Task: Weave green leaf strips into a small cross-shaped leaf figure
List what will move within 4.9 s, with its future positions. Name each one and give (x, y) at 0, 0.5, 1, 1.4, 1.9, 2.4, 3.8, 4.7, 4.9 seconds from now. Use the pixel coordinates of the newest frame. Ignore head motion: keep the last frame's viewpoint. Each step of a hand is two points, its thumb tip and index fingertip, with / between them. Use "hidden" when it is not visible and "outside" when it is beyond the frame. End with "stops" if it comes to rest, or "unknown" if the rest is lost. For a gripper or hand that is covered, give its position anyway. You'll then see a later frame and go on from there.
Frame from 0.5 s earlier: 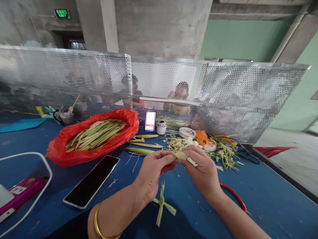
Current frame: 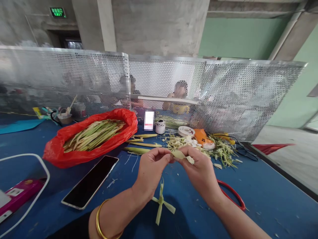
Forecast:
pale green folded leaf strip: (179, 155) (180, 160) (178, 160) (172, 157) stops
right hand: (177, 154)/(176, 160) (180, 156)/(182, 150) (180, 155)/(180, 152) (177, 155)/(176, 157) (180, 155)/(176, 160) (179, 154)/(178, 155) (177, 155)/(176, 160) (175, 157)/(177, 151) (177, 156)/(180, 149)

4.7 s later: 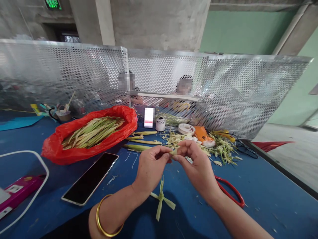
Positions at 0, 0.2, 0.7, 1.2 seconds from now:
right hand: (175, 155)/(178, 148) (177, 154)/(180, 146) (176, 153)/(175, 155) (178, 151)/(177, 156)

